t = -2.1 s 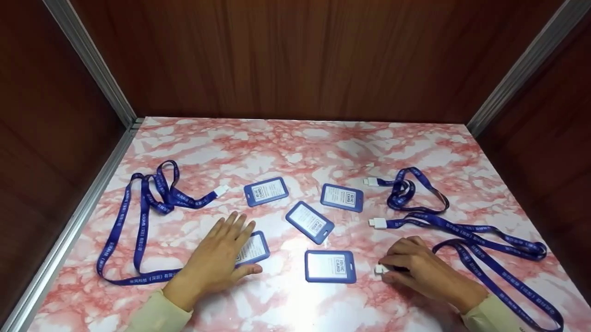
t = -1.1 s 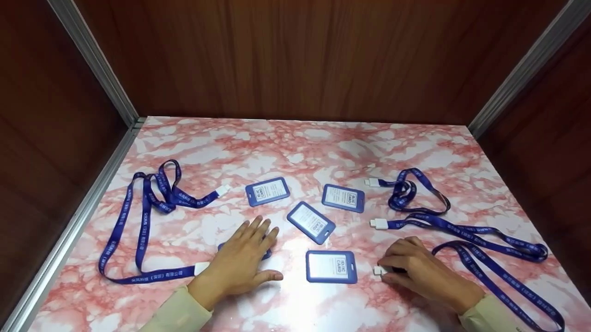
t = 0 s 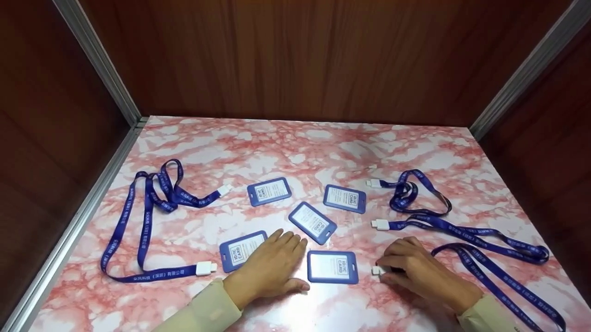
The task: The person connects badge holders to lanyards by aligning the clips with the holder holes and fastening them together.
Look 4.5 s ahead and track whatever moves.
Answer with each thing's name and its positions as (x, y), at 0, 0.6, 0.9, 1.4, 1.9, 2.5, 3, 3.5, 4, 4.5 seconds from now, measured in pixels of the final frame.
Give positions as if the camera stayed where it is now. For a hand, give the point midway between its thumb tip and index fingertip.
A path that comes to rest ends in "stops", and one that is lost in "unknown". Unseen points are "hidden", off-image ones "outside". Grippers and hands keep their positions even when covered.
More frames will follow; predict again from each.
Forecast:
right hand: (383, 269) (381, 269) (379, 269) (377, 269) (374, 267) (371, 269) stops

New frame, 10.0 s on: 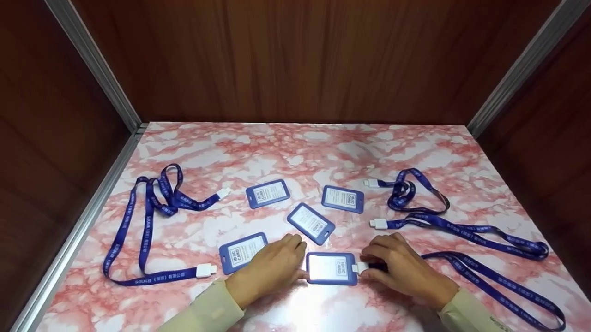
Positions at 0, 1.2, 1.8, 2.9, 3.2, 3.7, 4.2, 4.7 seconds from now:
left hand: (311, 261) (298, 253) (293, 252) stops
right hand: (366, 264) (376, 252) (384, 237) (384, 224) (384, 223) stops

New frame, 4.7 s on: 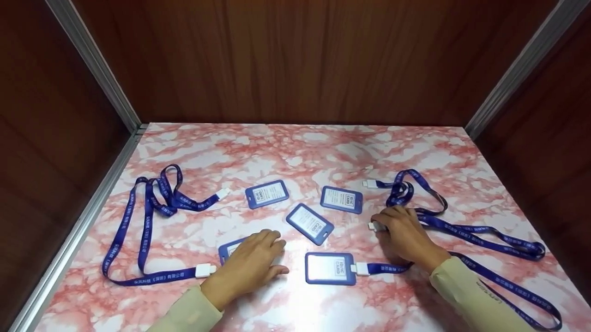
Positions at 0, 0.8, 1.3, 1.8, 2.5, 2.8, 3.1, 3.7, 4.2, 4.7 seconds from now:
left hand: (291, 254) (298, 247) (300, 242) (302, 239) (305, 236) (307, 233) (309, 232) (310, 229) (315, 225) (314, 218)
right hand: (378, 224) (377, 227) (377, 229) (377, 231) (377, 232) (378, 234) (378, 234) (376, 235) stops

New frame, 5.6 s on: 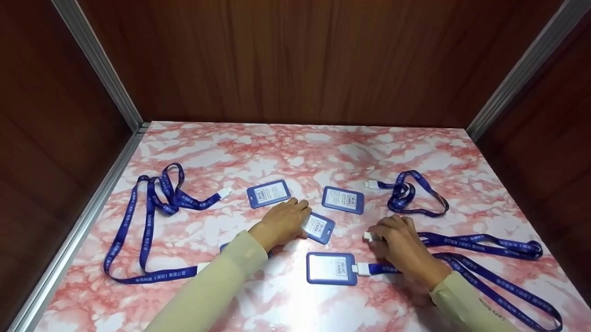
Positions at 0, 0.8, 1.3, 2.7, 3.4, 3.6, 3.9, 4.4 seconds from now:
blue lanyard with white clip: (455, 241) (454, 241) (453, 241) (450, 241) (446, 240) (445, 240) stops
right hand: (372, 234) (370, 233) (370, 233) (366, 232) (363, 230) (362, 231) stops

